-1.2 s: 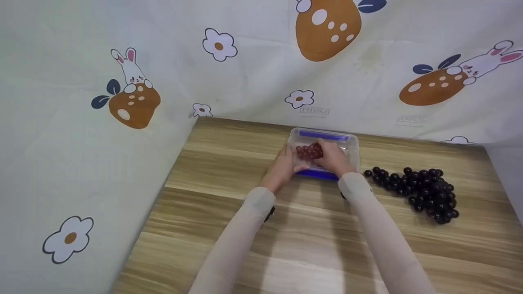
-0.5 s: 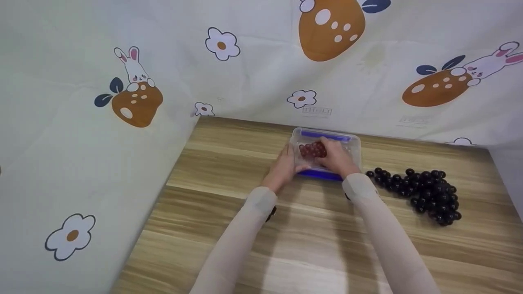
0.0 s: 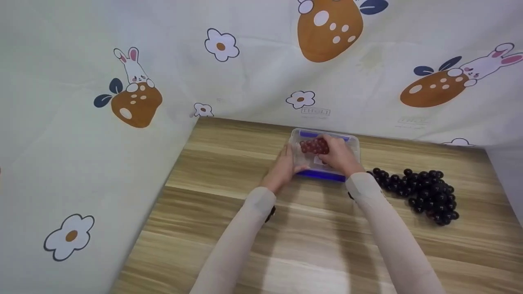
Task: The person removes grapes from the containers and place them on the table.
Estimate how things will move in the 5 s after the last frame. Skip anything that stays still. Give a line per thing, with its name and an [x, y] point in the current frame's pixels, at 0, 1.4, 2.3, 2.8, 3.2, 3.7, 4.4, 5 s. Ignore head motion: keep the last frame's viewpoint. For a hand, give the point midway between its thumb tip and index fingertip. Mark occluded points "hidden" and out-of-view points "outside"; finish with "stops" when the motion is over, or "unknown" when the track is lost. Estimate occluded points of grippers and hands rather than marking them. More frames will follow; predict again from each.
small bunch of red grapes: [315, 146] [330, 149] [345, 157] [353, 164] [361, 172] [371, 180] [384, 195] [392, 211]
right hand: [315, 150] [329, 151] [344, 159] [353, 167] [362, 175] [371, 183] [382, 199] [390, 214]

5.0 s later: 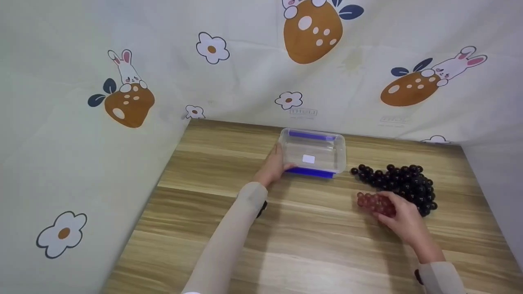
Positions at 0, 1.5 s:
small bunch of red grapes: [377, 203] [385, 218]
right hand: [374, 207] [383, 222]

